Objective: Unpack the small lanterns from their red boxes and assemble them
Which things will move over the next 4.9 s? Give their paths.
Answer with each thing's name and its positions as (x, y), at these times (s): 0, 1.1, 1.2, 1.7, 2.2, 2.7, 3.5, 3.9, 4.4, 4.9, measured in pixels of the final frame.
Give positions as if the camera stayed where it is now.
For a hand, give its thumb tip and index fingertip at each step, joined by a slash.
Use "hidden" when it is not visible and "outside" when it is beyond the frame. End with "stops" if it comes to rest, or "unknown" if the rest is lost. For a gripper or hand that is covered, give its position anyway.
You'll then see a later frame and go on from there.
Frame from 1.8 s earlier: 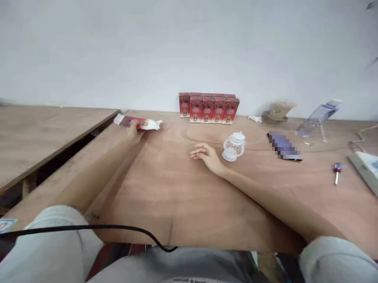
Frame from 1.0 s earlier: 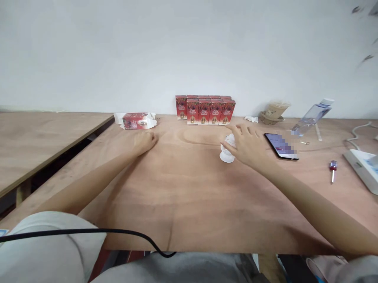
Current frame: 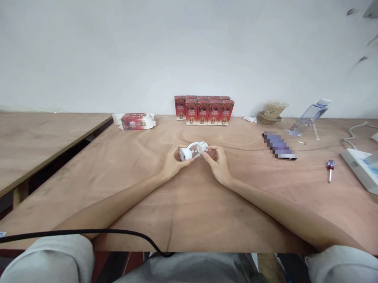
small white lantern: (193, 151) (188, 154) (185, 150) (176, 143) (175, 143) (185, 161) (182, 155) (183, 155) (184, 157) (186, 160)
left hand: (194, 160)/(188, 151) (181, 145)/(179, 151) (175, 143)/(176, 149) (170, 141)/(169, 144) (184, 147)/(172, 136) (190, 157)/(190, 154) (183, 154)/(185, 152) (184, 155)/(185, 151) (188, 156)/(187, 153) (190, 157)/(190, 154)
right hand: (203, 153)/(207, 150) (207, 150)/(208, 159) (210, 147)/(208, 156) (208, 144)/(207, 146) (200, 151)/(200, 143) (192, 164)/(195, 162) (205, 149)/(206, 150) (206, 149)/(205, 148) (192, 161)/(191, 161) (190, 159)/(192, 162)

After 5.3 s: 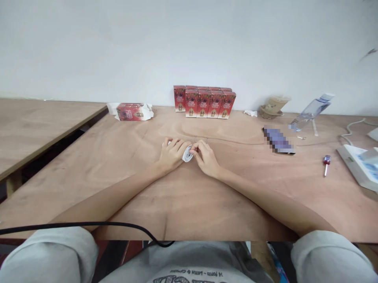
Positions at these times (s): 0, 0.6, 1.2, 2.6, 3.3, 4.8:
right hand: (191, 150)/(192, 153) (206, 136)/(206, 141) (188, 152)/(189, 154) stops

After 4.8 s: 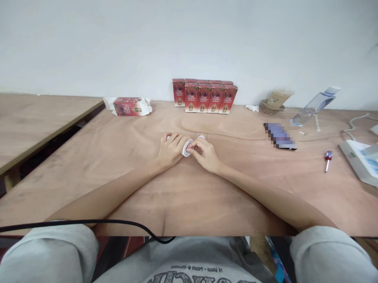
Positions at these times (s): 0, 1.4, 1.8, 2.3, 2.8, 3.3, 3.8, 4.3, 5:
small white lantern: (185, 146) (183, 143) (184, 144) (185, 145) (178, 142) (179, 120) (201, 116) stops
small white battery cover: (202, 137) (202, 137) (202, 137) (202, 137) (202, 137) (201, 137) (201, 137) (200, 138) (192, 138)
left hand: (189, 144)/(188, 141) (183, 141)/(185, 138) (186, 142)/(185, 140) (186, 143)/(186, 141) (176, 142)/(181, 137) (184, 122)/(190, 115) (203, 123)/(205, 127) (196, 123)/(205, 111) (194, 146)/(189, 130)
right hand: (187, 149)/(189, 151) (203, 140)/(202, 142) (189, 150)/(187, 152) (190, 149)/(189, 152) (202, 137)/(203, 139) (194, 143)/(197, 141) (200, 136)/(201, 136) (200, 144)/(203, 133) (200, 146)/(198, 137)

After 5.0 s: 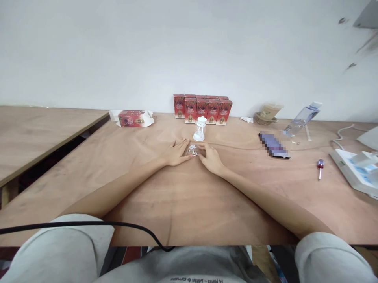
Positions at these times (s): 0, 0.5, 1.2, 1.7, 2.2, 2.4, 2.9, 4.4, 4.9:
red lantern box: (191, 110) (191, 110) (189, 111) (180, 116) (190, 133) (191, 134) (178, 128) hidden hidden
small gold lantern: hidden hidden hidden hidden hidden hidden (194, 128) (224, 129) (205, 129)
left hand: (194, 155)/(189, 140) (195, 154)/(192, 141) (195, 154)/(192, 141) (184, 136)/(178, 129) (179, 134)/(185, 134) (175, 131)/(183, 133) (165, 125)/(179, 132) unknown
right hand: (200, 155)/(198, 147) (200, 153)/(197, 152) (190, 105)/(190, 94) (178, 118)/(176, 103) (207, 127)/(205, 118) (215, 130)/(210, 120) (206, 133)/(200, 137) (229, 115)/(228, 116) (209, 116)/(208, 118)

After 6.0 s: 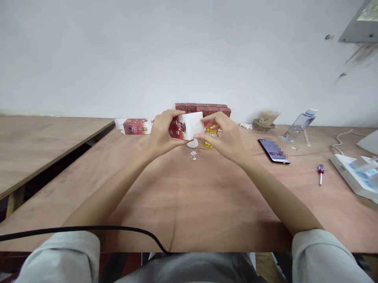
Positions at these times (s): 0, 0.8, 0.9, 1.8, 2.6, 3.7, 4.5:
red lantern box: (185, 127) (184, 129) (184, 129) (182, 131) (133, 134) (140, 130) (140, 130)
red lantern box: (203, 112) (203, 112) (203, 112) (203, 112) (202, 117) (194, 109) (193, 158)
left hand: (192, 139)/(185, 117) (188, 137)/(174, 121) (188, 137)/(175, 122) (184, 135)/(185, 125) (154, 144)/(151, 132) (167, 147)/(162, 132) (185, 164)/(189, 150)
right hand: (195, 136)/(202, 125) (197, 133)/(204, 136) (201, 133)/(200, 135) (202, 135)/(198, 117) (212, 112)/(206, 106) (202, 112)/(205, 97) (204, 164)/(206, 152)

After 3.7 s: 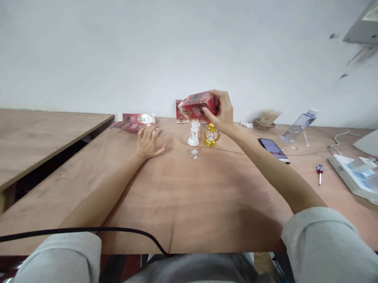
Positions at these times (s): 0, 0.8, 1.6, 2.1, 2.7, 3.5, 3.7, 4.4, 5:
red lantern box: (197, 106) (195, 157) (190, 156) (190, 152) (194, 155) (187, 146) stops
small gold lantern: hidden hidden (203, 157) hidden hidden (213, 143) (217, 140) (215, 142) (222, 136)
left hand: (167, 146)/(162, 130) (186, 164)/(190, 149) (185, 163)/(184, 147) (185, 161)/(182, 144) (185, 163)/(188, 153) (182, 154)/(172, 135) stops
right hand: (204, 109)/(208, 94) (206, 163)/(207, 151) (221, 149)/(221, 141) (211, 158)/(211, 163) (208, 159)/(207, 160) (227, 142)/(228, 143) (233, 138)/(236, 140) (231, 138)/(232, 140) (241, 132)/(242, 132)

